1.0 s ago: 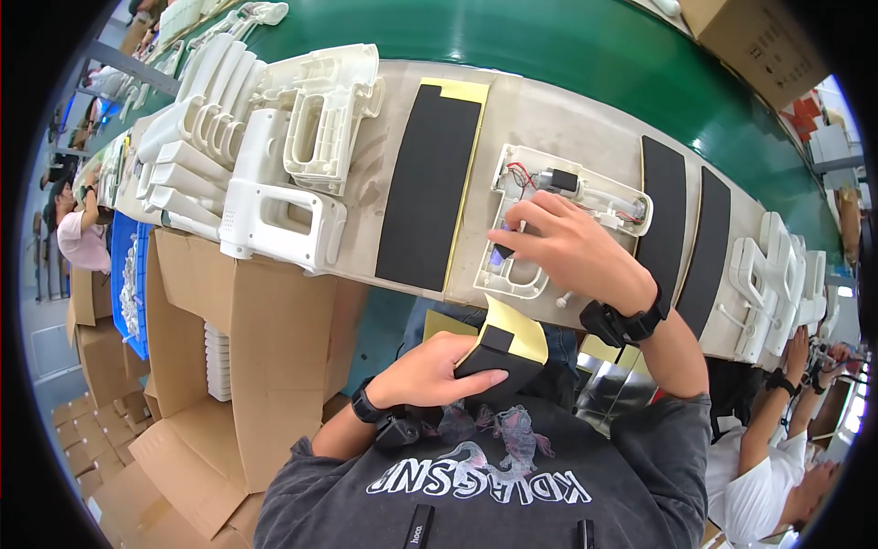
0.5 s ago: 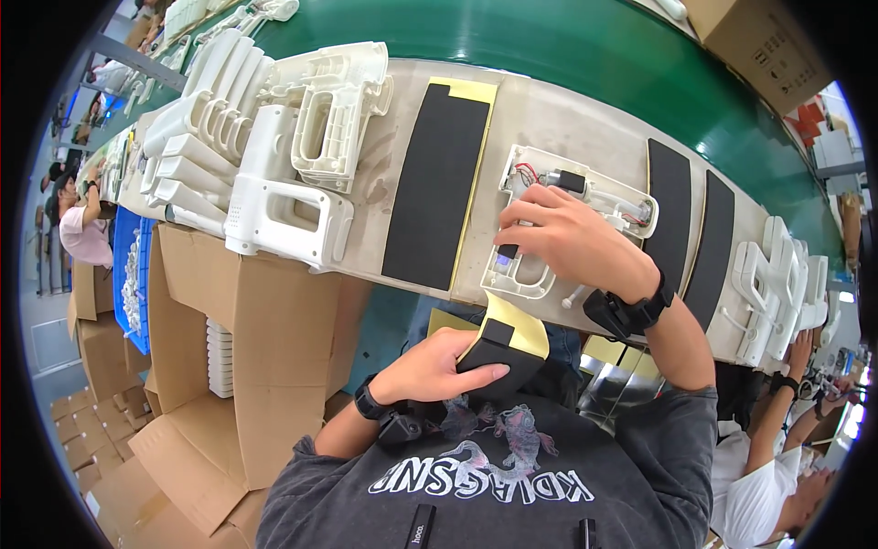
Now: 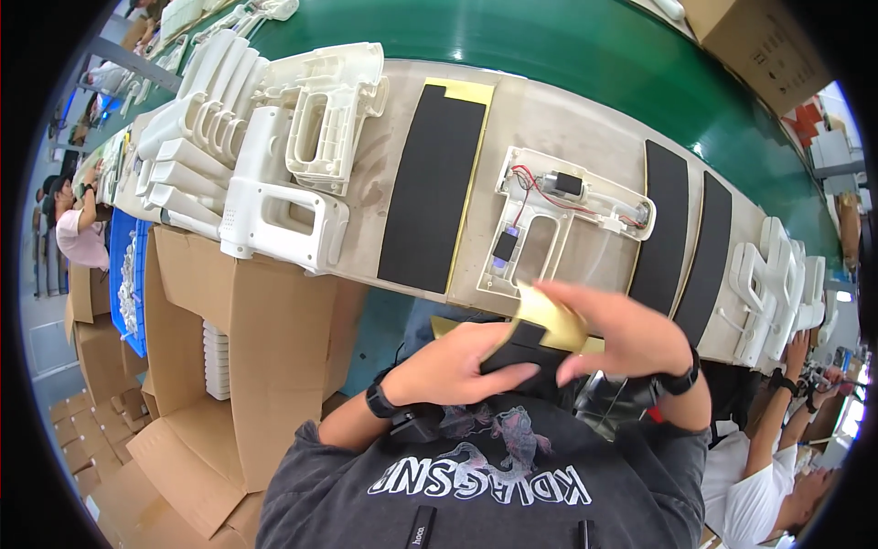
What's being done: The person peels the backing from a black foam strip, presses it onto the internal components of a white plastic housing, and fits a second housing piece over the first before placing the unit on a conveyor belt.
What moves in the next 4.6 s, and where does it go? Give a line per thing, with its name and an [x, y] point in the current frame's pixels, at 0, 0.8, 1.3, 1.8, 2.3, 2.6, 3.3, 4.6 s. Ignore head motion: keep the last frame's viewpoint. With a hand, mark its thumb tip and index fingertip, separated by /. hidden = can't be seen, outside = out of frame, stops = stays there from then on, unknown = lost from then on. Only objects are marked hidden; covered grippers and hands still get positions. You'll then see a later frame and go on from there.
black foam sheet with yellow backing: [536, 349] [699, 279] [689, 292] stops
white housing cover with vent holes: [185, 200] [185, 200] [185, 200] [175, 210] [169, 209] [169, 214] [420, 210] [569, 191]
left hand: [530, 373]/[546, 337] [378, 318]/[393, 276] [202, 206]/[150, 185] [190, 190]/[149, 172] [181, 178]/[137, 174] [182, 185]/[134, 188] [498, 350]/[612, 314] [526, 192]/[535, 143]
right hand: [562, 369]/[542, 282] [734, 237]/[743, 220] [726, 249]/[727, 225] [708, 251]/[708, 225] [699, 250]/[695, 224] [699, 259]/[695, 234] [624, 227]/[624, 142] [620, 234]/[629, 177]

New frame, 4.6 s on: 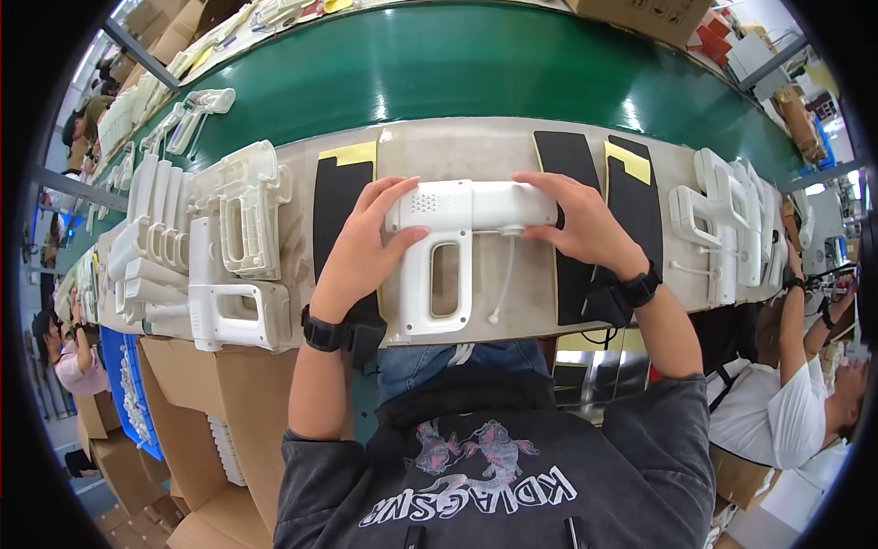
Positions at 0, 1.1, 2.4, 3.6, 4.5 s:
white housing half with motor and wires: [473, 231] [473, 231] [472, 297] [755, 217] hidden
white housing cover with vent holes: [462, 214] [467, 212] [490, 266] [758, 214] hidden
left hand: [421, 231]/[415, 183] [423, 238]/[420, 189] [409, 317]/[393, 242] [402, 294]/[406, 280] [479, 276]/[489, 257]
right hand: [530, 235]/[518, 178] [536, 238]/[513, 182] [550, 295]/[540, 225] [762, 222]/[750, 230] [536, 94]/[521, 90]

